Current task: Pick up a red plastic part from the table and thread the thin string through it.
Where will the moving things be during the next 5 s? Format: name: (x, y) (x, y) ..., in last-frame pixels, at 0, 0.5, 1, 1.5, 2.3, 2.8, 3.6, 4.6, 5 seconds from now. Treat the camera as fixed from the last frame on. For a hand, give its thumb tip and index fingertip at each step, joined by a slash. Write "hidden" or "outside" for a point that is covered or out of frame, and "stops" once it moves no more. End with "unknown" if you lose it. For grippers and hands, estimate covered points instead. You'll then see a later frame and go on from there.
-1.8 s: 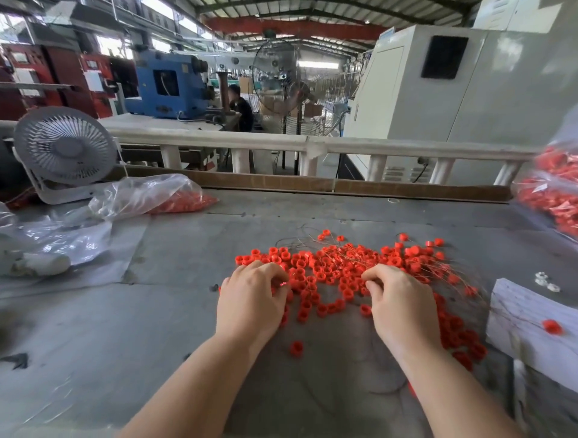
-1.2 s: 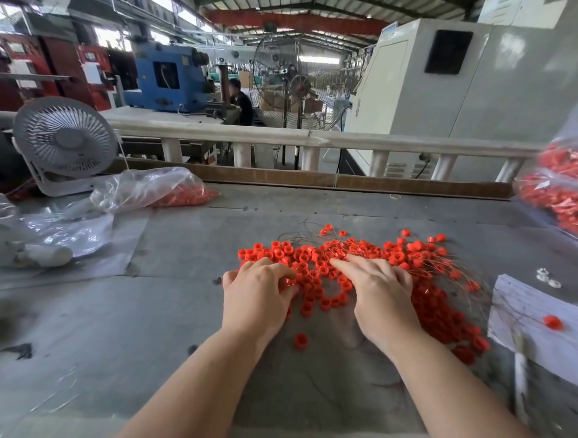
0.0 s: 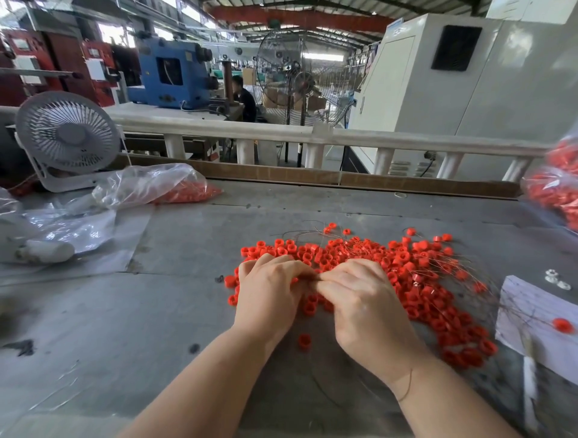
thin string: (315, 279) (328, 272) (347, 259) (363, 230) (343, 260) (345, 261) (346, 263) (342, 268) (341, 266)
left hand: (312, 273)/(318, 268) (325, 273)/(334, 266) (334, 289)/(335, 278) (331, 277)/(332, 265) (324, 275)/(331, 253) (322, 271)/(334, 252) (321, 273)/(331, 258) stops
right hand: (339, 290)/(316, 288) (334, 283)/(310, 255) (351, 263)/(342, 259) (362, 255)/(354, 253) (351, 263)/(344, 261) (352, 264)/(344, 262) (353, 268)/(343, 266) stops

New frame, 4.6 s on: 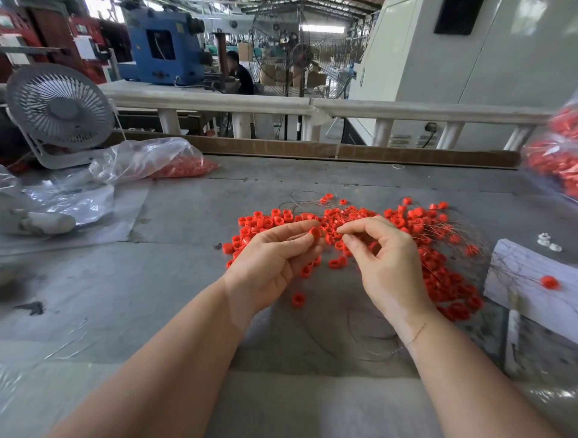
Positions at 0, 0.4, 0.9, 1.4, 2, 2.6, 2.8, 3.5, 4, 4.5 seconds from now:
thin string: (336, 231) (335, 228) (334, 230) (333, 231) (332, 233) (332, 232) (331, 234) (334, 241) (328, 243) (321, 234)
left hand: (313, 238)/(322, 224) (313, 236)/(326, 223) (314, 237)/(329, 221) (314, 236)/(330, 223) (312, 235)/(326, 220) (311, 237)/(326, 221) (311, 235)/(328, 221) (317, 234)/(334, 223) (312, 230)/(324, 220) (307, 229)/(318, 221)
right hand: (344, 235)/(334, 233) (343, 232)/(333, 230) (342, 233)/(334, 232) (340, 235)/(332, 233) (339, 238)/(330, 235) (339, 239)/(330, 235) (337, 240)/(328, 235) (328, 250)/(323, 249) (331, 257)/(315, 250) (364, 247)/(352, 244)

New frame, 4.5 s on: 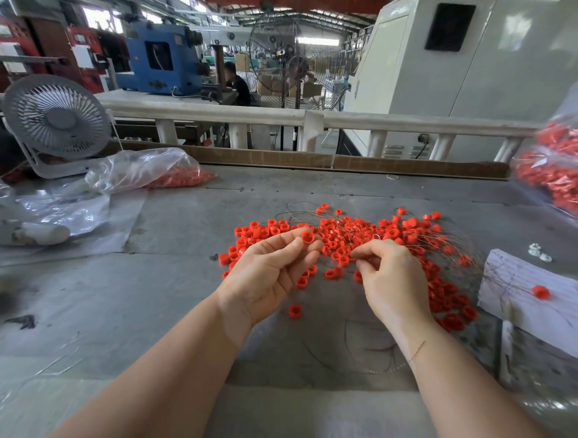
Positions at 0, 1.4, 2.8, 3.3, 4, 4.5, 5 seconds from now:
red plastic cap: (307, 238) (319, 243) (321, 246) (319, 246) (320, 244) (321, 244) (324, 247)
thin string: (317, 246) (326, 252) stops
small red plastic plug: hidden (331, 242) (347, 236) (343, 239) (337, 239) (328, 244) (328, 246)
left hand: (303, 241)/(314, 232) (315, 247)/(323, 238) (317, 247)/(324, 239) (316, 247)/(325, 240) (315, 246)/(325, 238) (318, 247)/(327, 237) (321, 248)/(329, 239)
right hand: (359, 258)/(347, 255) (332, 246)/(331, 245) (349, 233)/(345, 237) (344, 240)/(342, 236) (335, 242)/(337, 240) (332, 247)/(332, 248) (331, 247)/(331, 249)

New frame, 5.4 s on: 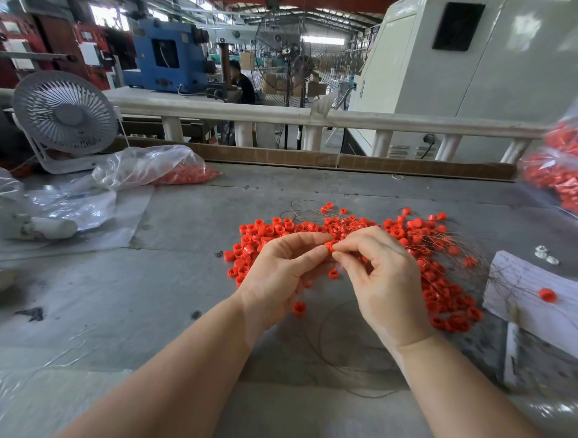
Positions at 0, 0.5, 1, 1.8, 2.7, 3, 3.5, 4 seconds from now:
left hand: (329, 250)/(335, 240) (325, 250)/(333, 242) (327, 250)/(335, 243) (333, 245)/(343, 251) (335, 252)/(340, 244) (333, 256)/(333, 247) (329, 254)/(332, 250) (322, 245)/(337, 237)
right hand: (337, 247)/(334, 250) (336, 248)/(331, 246) (334, 253)/(334, 248) (341, 254)/(345, 257) (334, 253)/(335, 252) (334, 257)/(332, 251) (340, 258)/(326, 242) (339, 247)/(333, 247)

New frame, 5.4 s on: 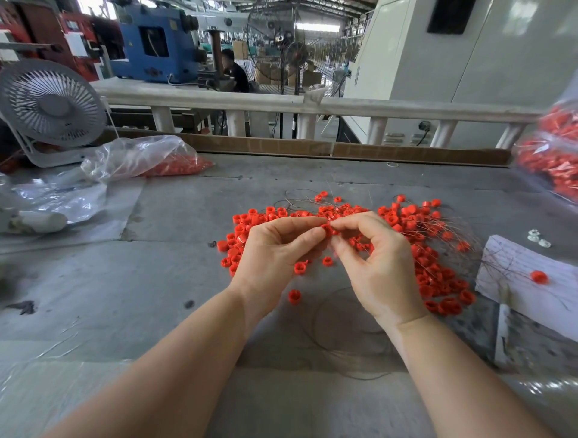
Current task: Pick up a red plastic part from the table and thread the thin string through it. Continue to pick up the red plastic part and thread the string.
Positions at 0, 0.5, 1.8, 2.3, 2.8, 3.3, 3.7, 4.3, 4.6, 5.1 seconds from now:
red plastic cap: (328, 229) (328, 223) hidden (318, 237) (321, 235) (319, 235) (320, 238) (303, 226) (292, 222) hidden
thin string: (332, 231) (330, 229) (328, 236) (328, 236) (332, 233) (329, 233) (330, 234) (323, 235) (327, 231) (370, 219)
left hand: (324, 234)/(330, 223) (326, 231)/(329, 230) (326, 237)/(330, 237) (327, 240)/(324, 238) (335, 241)/(334, 233) (330, 240)/(328, 231) (335, 242)/(332, 234) (319, 229)/(314, 229) (305, 221)/(300, 227) (321, 235)/(324, 223)
right hand: (333, 233)/(327, 227) (331, 226)/(323, 220) (331, 240)/(324, 238) (336, 234)/(317, 227) (330, 238)/(322, 226) (333, 232)/(320, 224) (334, 238)/(322, 226) (326, 239)/(327, 244) (346, 231)/(344, 240) (398, 213)/(393, 217)

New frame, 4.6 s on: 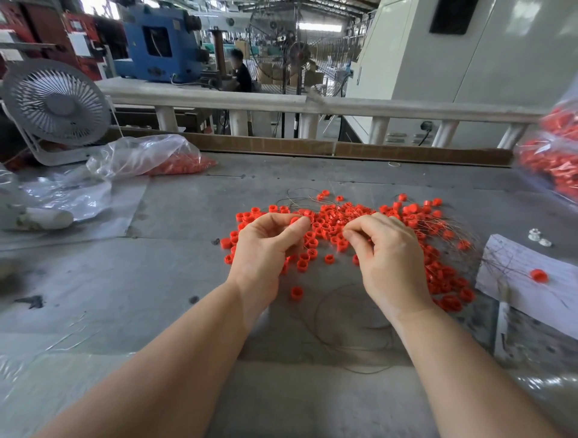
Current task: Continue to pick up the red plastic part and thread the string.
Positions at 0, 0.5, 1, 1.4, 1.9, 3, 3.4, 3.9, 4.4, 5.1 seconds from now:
thin string: (330, 229) (372, 218) (348, 220) (348, 220) (371, 216) hidden hidden hidden hidden hidden
left hand: (308, 219)/(303, 225) (324, 233)/(326, 222) (323, 237)/(314, 206) (317, 237)/(319, 222) (318, 236)/(315, 215) (299, 241)/(304, 231) (313, 244)/(297, 251) (318, 251)/(312, 249) (305, 240)/(299, 219) (293, 228)/(293, 225)
right hand: (348, 229)/(346, 238) (400, 212)/(394, 216) (358, 219)/(354, 222) (359, 218)/(353, 221) (391, 210)/(386, 215) (411, 224)/(408, 207) (334, 254)/(327, 241) (363, 238)/(358, 229) (350, 241)/(340, 231) (311, 253)/(294, 243)

